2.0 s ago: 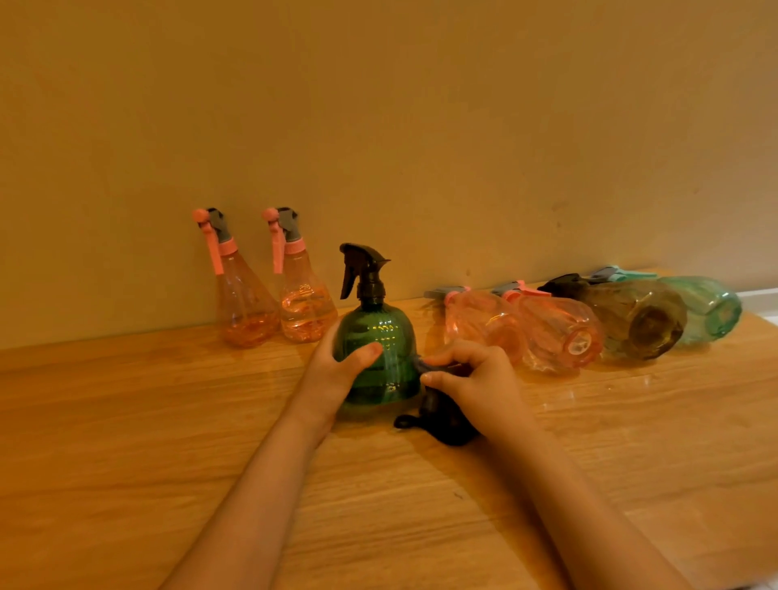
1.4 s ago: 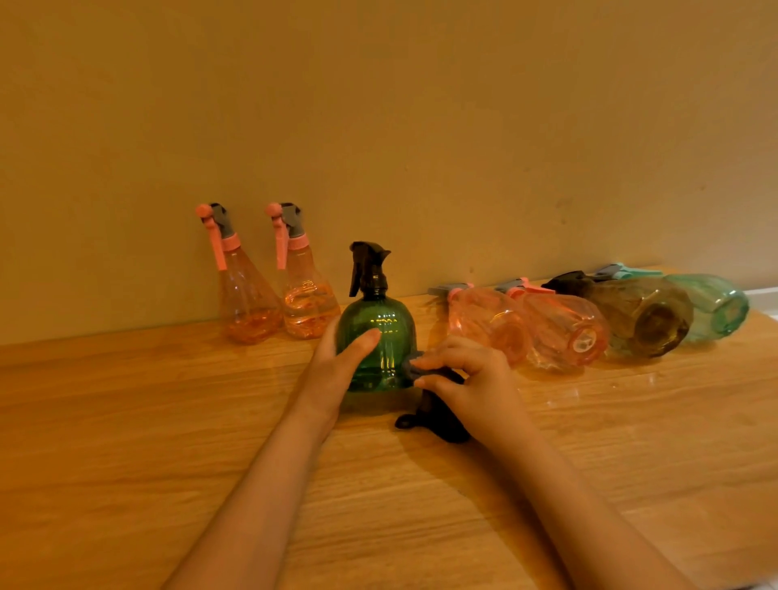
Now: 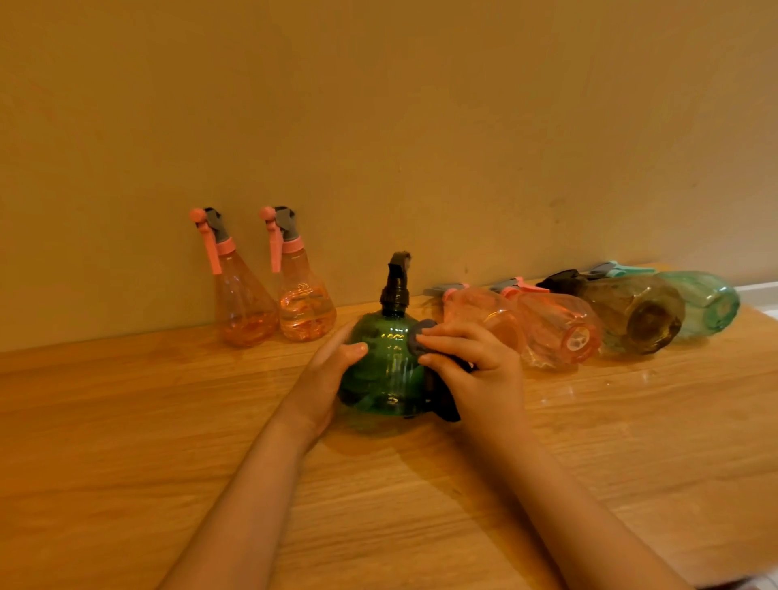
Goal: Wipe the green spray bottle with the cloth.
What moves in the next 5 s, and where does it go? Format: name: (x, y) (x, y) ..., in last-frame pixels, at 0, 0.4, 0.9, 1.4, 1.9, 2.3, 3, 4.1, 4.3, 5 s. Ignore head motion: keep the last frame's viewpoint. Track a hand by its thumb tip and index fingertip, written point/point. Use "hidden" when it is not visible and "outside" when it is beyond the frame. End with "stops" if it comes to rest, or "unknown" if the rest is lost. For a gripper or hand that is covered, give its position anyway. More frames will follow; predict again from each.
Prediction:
dark green spray bottle with black trigger: (388, 353) (393, 362) (371, 349) (366, 344) (398, 368) (370, 341) (378, 342) (356, 388) (359, 388) (370, 389)
dark grey cloth with loop: (442, 380) (449, 383) (436, 416) (433, 412) (456, 383) (441, 408) (445, 403) (432, 406) (432, 406) (436, 397)
left hand: (373, 350)/(386, 324) (393, 386)/(396, 331) (382, 371)/(374, 323) (374, 334)/(367, 320) (403, 400)/(404, 341) (387, 358)/(369, 320) (411, 370)/(359, 311) (349, 341)/(315, 384) (371, 356)/(349, 331) (371, 426)/(391, 352)
right hand: (421, 352)/(422, 326) (431, 343)/(432, 315) (405, 382)/(402, 365) (406, 380)/(401, 359) (435, 341)/(435, 315) (412, 377)/(409, 359) (427, 362)/(421, 349) (410, 371)/(407, 350) (408, 372)/(406, 353) (420, 356)/(423, 344)

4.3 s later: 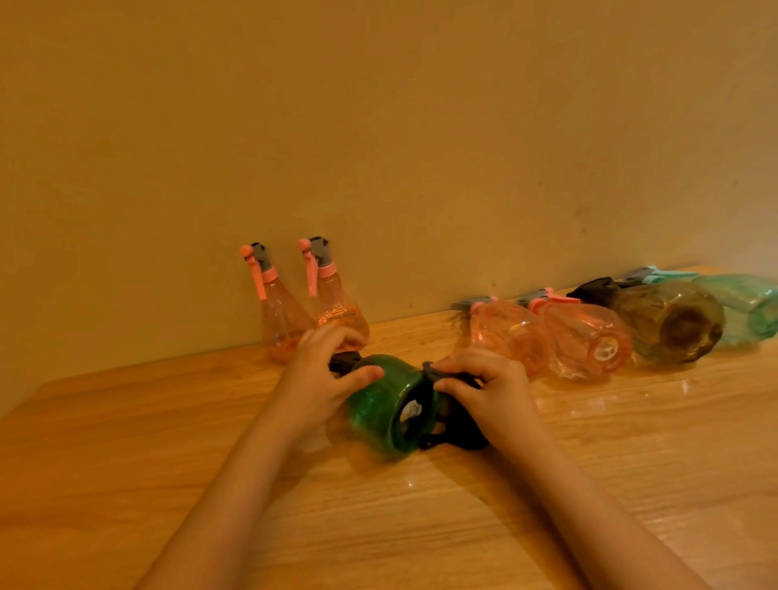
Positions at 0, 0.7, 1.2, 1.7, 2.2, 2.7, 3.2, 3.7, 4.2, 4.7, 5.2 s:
dark green spray bottle with black trigger: (385, 399) (398, 401) (384, 348) (387, 353) (385, 358) (386, 356) (393, 359) (402, 365) (409, 374) (412, 399) (411, 403)
dark grey cloth with loop: (456, 416) (459, 408) (469, 389) (464, 350) (448, 365) (460, 357) (466, 364) (478, 377) (487, 405) (489, 420) (494, 412)
left hand: (395, 369)/(376, 347) (400, 435)/(417, 366) (389, 376)/(388, 316) (399, 383)/(386, 320) (396, 390)/(388, 324) (404, 388)/(389, 324) (398, 388)/(393, 329) (408, 393)/(405, 330) (421, 404)/(412, 333) (435, 433)/(428, 358) (411, 403)/(386, 356)
right hand: (433, 384)/(428, 366) (443, 369)/(443, 358) (459, 351)/(461, 340) (438, 303)/(437, 291) (420, 336)/(408, 321) (429, 317)/(415, 302) (435, 321)/(422, 309) (451, 335)/(437, 320) (459, 360)/(449, 343) (466, 387)/(457, 372) (481, 373)/(474, 356)

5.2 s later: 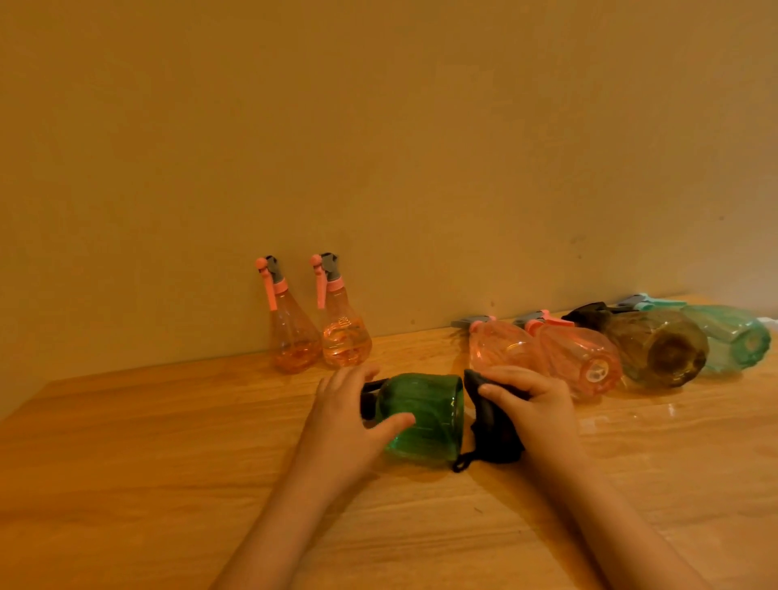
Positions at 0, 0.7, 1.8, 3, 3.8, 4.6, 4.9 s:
dark green spray bottle with black trigger: (413, 415) (417, 415) (419, 389) (433, 394) (422, 395) stops
dark grey cloth with loop: (491, 426) (479, 413) (457, 370) (443, 346) (443, 324) (420, 311) (468, 344)
left hand: (413, 415)/(390, 368) (420, 383)/(398, 394) (432, 400)/(417, 361) (448, 419)/(419, 348) (431, 421)/(424, 372) stops
right hand: (480, 389)/(474, 372) (441, 377)/(435, 367) (436, 347)/(427, 337) (446, 349)/(437, 333) (439, 308)/(430, 294) (418, 314)/(409, 306) (469, 322)/(456, 308)

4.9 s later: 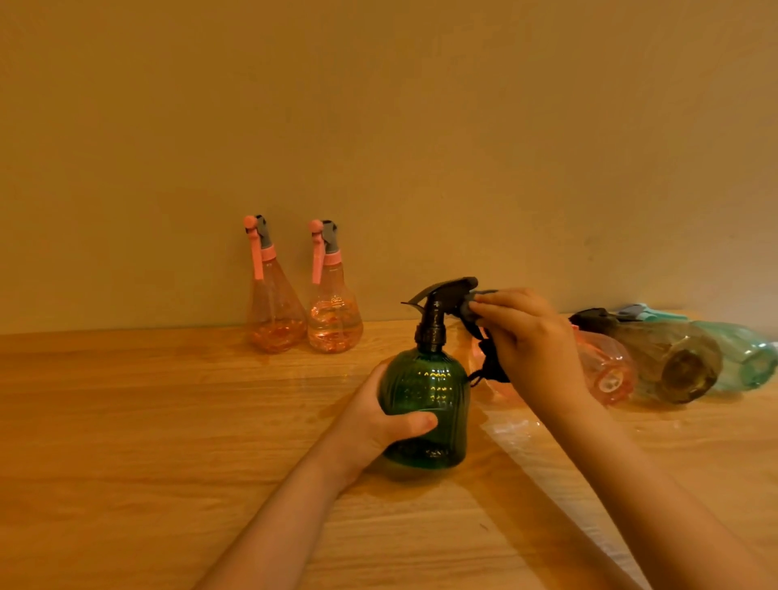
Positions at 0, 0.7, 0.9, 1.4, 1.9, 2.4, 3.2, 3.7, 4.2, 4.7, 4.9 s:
dark green spray bottle with black trigger: (424, 394) (424, 394) (423, 392) (424, 394) (428, 396) (429, 396) (424, 395) (413, 378) (425, 385) (429, 380) (429, 379)
dark grey cloth with loop: (485, 341) (492, 339) (480, 341) (464, 305) (477, 360) (495, 359) (473, 345) (469, 419) (478, 412) (467, 382) (464, 359)
left hand: (439, 431)/(426, 366) (438, 431)/(425, 368) (434, 429)/(422, 369) (438, 432)/(423, 367) (443, 433)/(425, 365) (440, 438)/(427, 368) (441, 435)/(427, 367) (441, 400)/(393, 337) (452, 439)/(403, 344) (445, 421)/(397, 337) (446, 419)/(395, 336)
right hand: (489, 316)/(475, 299) (494, 311)/(484, 294) (476, 318)/(462, 307) (460, 277)/(456, 253) (470, 317)/(460, 300) (498, 319)/(482, 309) (474, 335)/(462, 322) (467, 379)/(457, 358) (473, 375)/(469, 351) (467, 356)/(462, 333) (461, 358)/(452, 341)

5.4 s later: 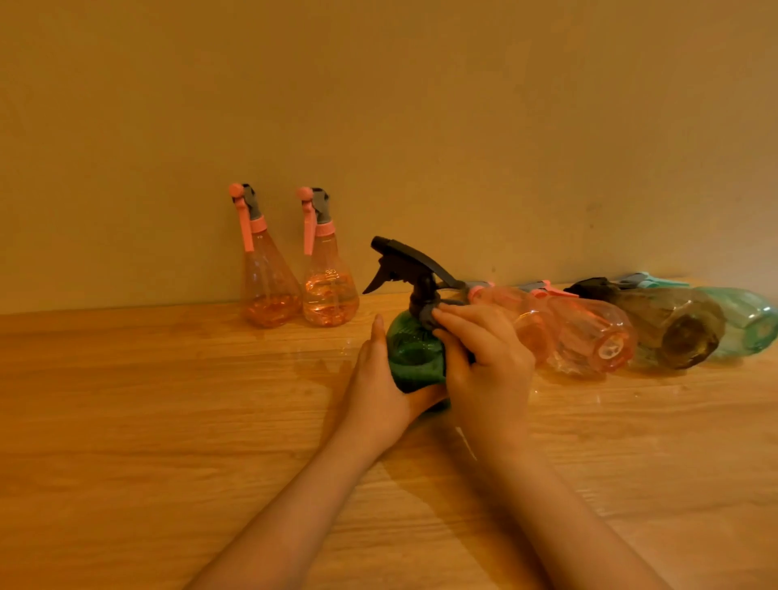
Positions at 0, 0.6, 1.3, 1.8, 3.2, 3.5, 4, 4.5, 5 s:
dark green spray bottle with black trigger: (417, 346) (424, 349) (425, 351) (421, 350) (421, 357) (421, 357) (426, 362) (431, 365) (433, 369)
dark grey cloth with loop: (435, 320) (462, 334) (464, 334) (462, 338) (479, 362) (428, 274) (419, 248) (484, 283) (475, 278)
left hand: (451, 384)/(378, 305) (437, 399)/(392, 307) (449, 401)/(413, 319) (452, 395)/(411, 333) (442, 387)/(416, 324) (439, 389)/(414, 327) (442, 394)/(419, 328) (446, 401)/(422, 332) (448, 411)/(427, 332)
right hand: (447, 324)/(438, 308) (468, 326)/(457, 308) (460, 325)/(462, 299) (458, 327)/(460, 298) (454, 321)/(444, 307) (423, 263)/(414, 248) (419, 237)/(407, 223) (478, 244)/(465, 225) (458, 243)/(445, 226)

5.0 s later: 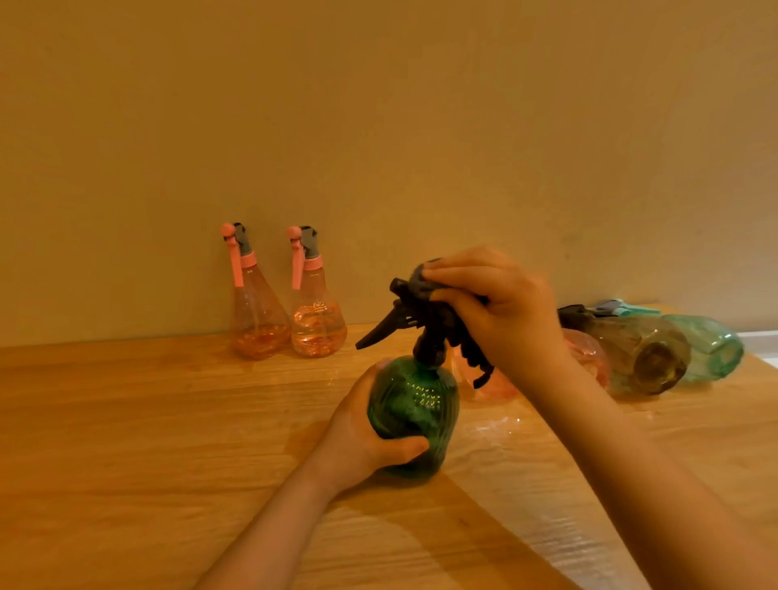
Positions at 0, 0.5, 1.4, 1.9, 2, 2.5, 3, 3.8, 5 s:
dark green spray bottle with black trigger: (416, 401) (417, 402) (415, 394) (418, 393) (414, 393) (422, 396) (412, 398) (411, 396) (400, 387)
dark grey cloth with loop: (452, 316) (489, 341) (405, 300) (398, 317) (405, 316) (470, 313) (397, 320) (479, 362) (459, 398)
left hand: (430, 444)/(410, 364) (432, 451)/(411, 361) (441, 434)/(407, 357) (449, 421)/(398, 344) (440, 418)/(402, 348) (449, 429)/(410, 345) (430, 410)/(410, 371) (423, 413)/(416, 362) (416, 414)/(393, 348)
right hand: (435, 284)/(423, 268) (487, 309)/(473, 290) (417, 301)/(401, 283) (401, 312)/(389, 297) (411, 315)/(394, 299) (458, 284)/(442, 273) (402, 326)/(385, 307) (463, 321)/(451, 294) (452, 362)/(452, 345)

